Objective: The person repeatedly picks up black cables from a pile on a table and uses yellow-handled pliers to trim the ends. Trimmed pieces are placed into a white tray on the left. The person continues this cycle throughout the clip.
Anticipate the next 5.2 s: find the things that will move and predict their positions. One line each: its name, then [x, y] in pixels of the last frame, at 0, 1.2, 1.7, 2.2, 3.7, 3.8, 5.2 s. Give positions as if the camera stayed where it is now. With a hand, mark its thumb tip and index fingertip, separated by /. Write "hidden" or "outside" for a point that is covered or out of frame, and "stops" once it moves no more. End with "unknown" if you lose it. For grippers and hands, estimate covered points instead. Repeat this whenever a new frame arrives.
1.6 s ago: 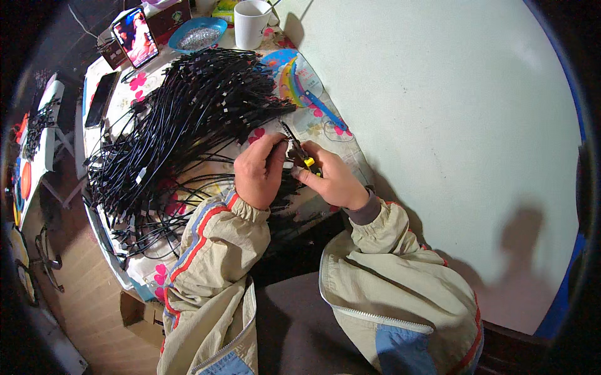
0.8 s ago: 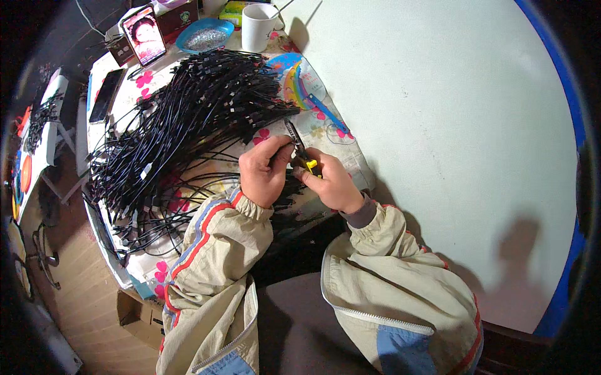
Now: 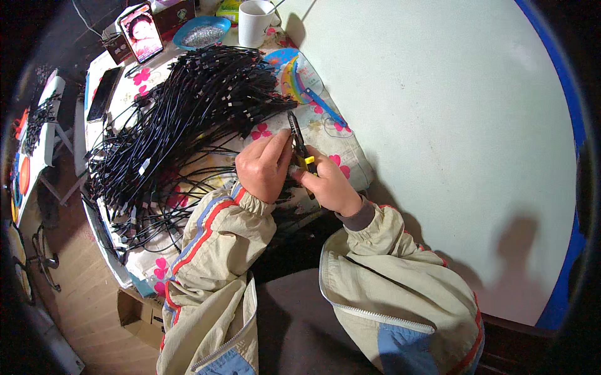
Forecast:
yellow-handled pliers: [302, 151] [320, 147] [325, 139] [334, 138] [308, 155] [308, 156] [323, 107]
black cable: [289, 139] [291, 157] hidden hidden hidden hidden hidden
black cable: hidden hidden [308, 143] [301, 140] [294, 141] [294, 141] hidden
left hand: [286, 141]/[287, 131] [282, 156]/[281, 150] [304, 163]/[301, 149] [299, 149]/[301, 139] [294, 145]/[293, 137] [294, 145]/[293, 137] [291, 144]/[294, 126]
right hand: [291, 172]/[292, 163] [322, 161]/[324, 144] [324, 152]/[324, 128] [317, 153]/[319, 132] [298, 179]/[297, 164] [297, 179]/[297, 164] [317, 116]/[321, 94]

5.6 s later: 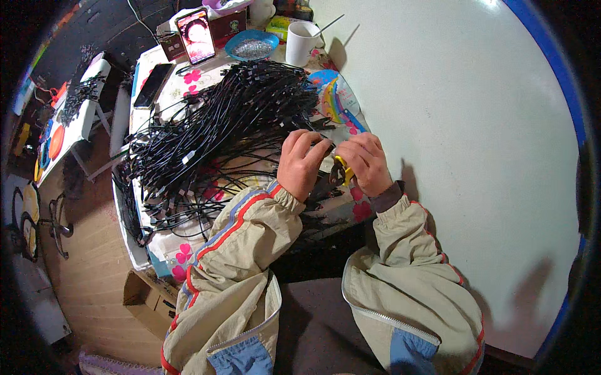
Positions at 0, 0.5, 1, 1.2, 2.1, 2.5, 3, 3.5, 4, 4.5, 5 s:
yellow-handled pliers: [342, 170] [359, 114] [334, 161] [333, 164] [338, 164] [355, 139] [344, 154] [353, 148] [337, 161] stops
black cable: [329, 144] [322, 142] [323, 147] [322, 147] [326, 151] [333, 175] hidden hidden hidden hidden hidden
black cable: hidden hidden hidden hidden hidden hidden [331, 139] [325, 145] [323, 147] [323, 148] [326, 151]
left hand: [320, 155]/[328, 138] [309, 147]/[313, 138] [319, 150]/[319, 144] [320, 151]/[319, 144] [326, 155]/[326, 149] [333, 177]/[330, 173] [324, 157]/[328, 139] [323, 151]/[324, 141] [320, 153]/[322, 144] stops
right hand: [347, 160]/[339, 150] [351, 128]/[366, 118] [325, 181]/[324, 172] [323, 179]/[328, 169] [331, 178]/[334, 164] [350, 149]/[358, 136] [348, 157]/[342, 135] [341, 164]/[341, 154] [329, 179]/[326, 167] [327, 178]/[334, 167] [331, 177]/[332, 166]

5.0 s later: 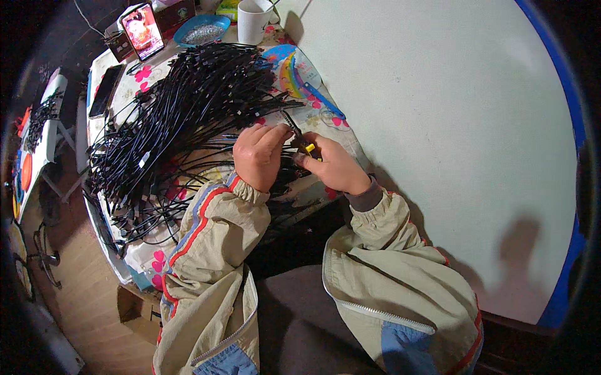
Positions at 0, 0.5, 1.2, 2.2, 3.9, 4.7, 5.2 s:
yellow-handled pliers: [302, 142] [317, 97] [318, 141] [318, 127] [280, 161] [285, 162] [325, 160]
black cable: [287, 130] [299, 153] hidden hidden hidden hidden hidden
black cable: hidden hidden [298, 131] [279, 128] [144, 294] hidden hidden
left hand: [284, 134]/[284, 127] [296, 152]/[294, 147] [292, 140]/[296, 125] [283, 133]/[281, 125] [132, 287]/[141, 291] [84, 185]/[71, 165] [286, 141]/[286, 123]
right hand: [297, 158]/[298, 145] [312, 108]/[322, 96] [314, 136]/[310, 118] [302, 148]/[302, 136] [286, 173]/[287, 142] [279, 171]/[288, 143] [317, 173]/[325, 150]

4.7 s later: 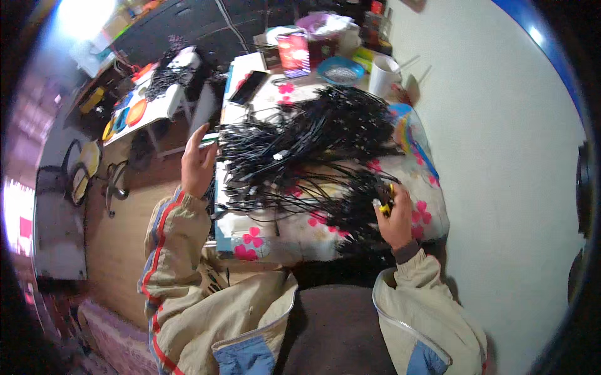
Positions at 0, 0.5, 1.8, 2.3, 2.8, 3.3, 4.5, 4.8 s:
yellow-handled pliers: [385, 200] [414, 208] [431, 209] [405, 187] [407, 191] [408, 190] [404, 153] [417, 163]
black cable: hidden hidden [390, 141] [398, 172] [399, 179] [400, 180] [390, 185] hidden
left hand: [215, 148]/[209, 128] [391, 183]/[394, 169] [391, 144]/[395, 136] [394, 176]/[395, 171] [396, 183]/[397, 179] [398, 183]/[399, 178] [398, 185]/[398, 180] [395, 177]/[402, 164]
right hand: [378, 205]/[392, 185] [406, 217]/[417, 200] [421, 216]/[425, 202] [398, 203]/[395, 191] [400, 206]/[401, 191] [401, 205]/[402, 197] [406, 164]/[410, 146] [412, 172]/[415, 157]

